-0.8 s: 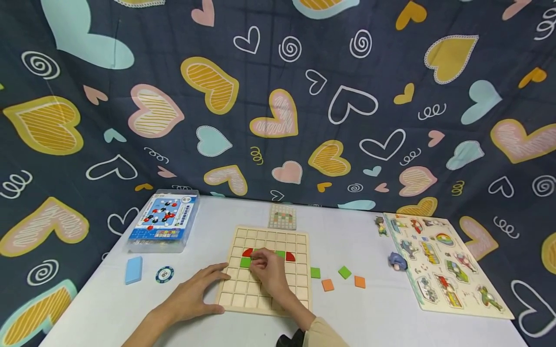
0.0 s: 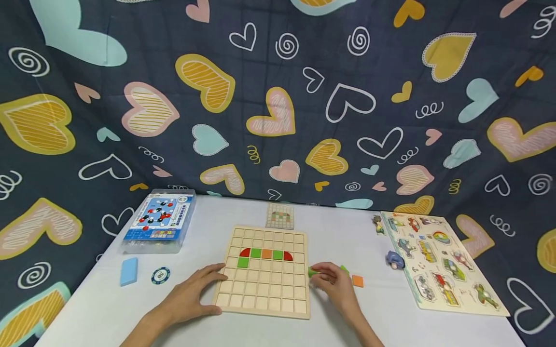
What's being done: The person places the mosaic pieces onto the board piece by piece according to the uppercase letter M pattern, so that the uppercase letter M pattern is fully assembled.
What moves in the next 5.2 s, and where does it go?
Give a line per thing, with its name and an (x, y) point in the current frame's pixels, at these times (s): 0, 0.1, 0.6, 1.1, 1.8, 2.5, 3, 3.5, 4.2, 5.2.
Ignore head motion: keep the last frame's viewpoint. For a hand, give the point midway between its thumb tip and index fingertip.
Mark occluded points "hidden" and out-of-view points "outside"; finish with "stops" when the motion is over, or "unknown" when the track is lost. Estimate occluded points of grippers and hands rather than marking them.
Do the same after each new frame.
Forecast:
orange square mosaic tile: (358, 280) (358, 280) (358, 280) (348, 281) (302, 280) (253, 276) (245, 274) stops
green square mosaic tile: (344, 269) (344, 269) (344, 269) (344, 269) (344, 269) (344, 269) (344, 269) (344, 269) (344, 269) (324, 269)
right hand: (308, 273) (324, 277) (357, 282) (350, 281) (303, 279) (253, 275) (243, 275) (252, 273) (345, 274) (326, 268)

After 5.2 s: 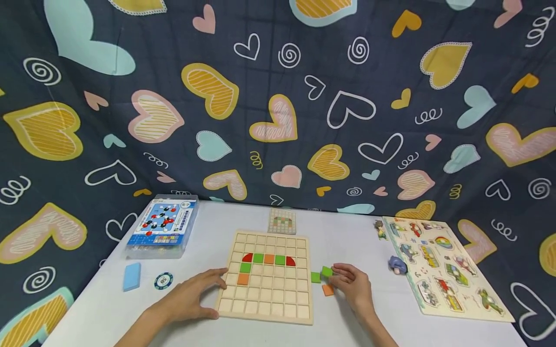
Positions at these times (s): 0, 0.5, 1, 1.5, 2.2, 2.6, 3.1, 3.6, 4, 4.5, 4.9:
green square mosaic tile: (327, 273) (279, 274) (271, 268) stops
green square mosaic tile: (315, 278) (315, 278) (315, 278) (315, 278) (315, 278) (319, 264) (321, 264) (309, 268) (298, 270) (291, 271) (291, 271)
right hand: (328, 273) (282, 273) (271, 267) (291, 263) (315, 275) (320, 263) (323, 263) (311, 267) (299, 270) (292, 270) (314, 273)

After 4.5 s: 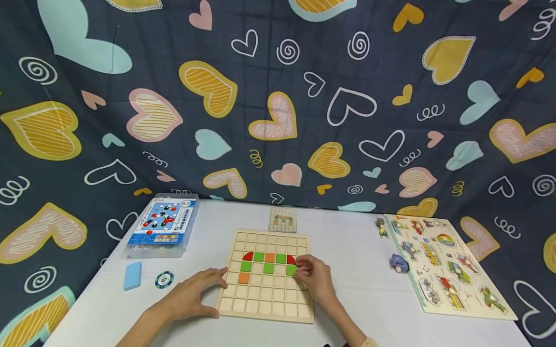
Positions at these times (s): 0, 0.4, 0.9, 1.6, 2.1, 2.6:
orange square mosaic tile: (329, 288) (329, 288) (329, 288) (325, 279) (303, 279) (296, 281)
right hand: (293, 268) (314, 272) (329, 285) (325, 278) (304, 278) (297, 281)

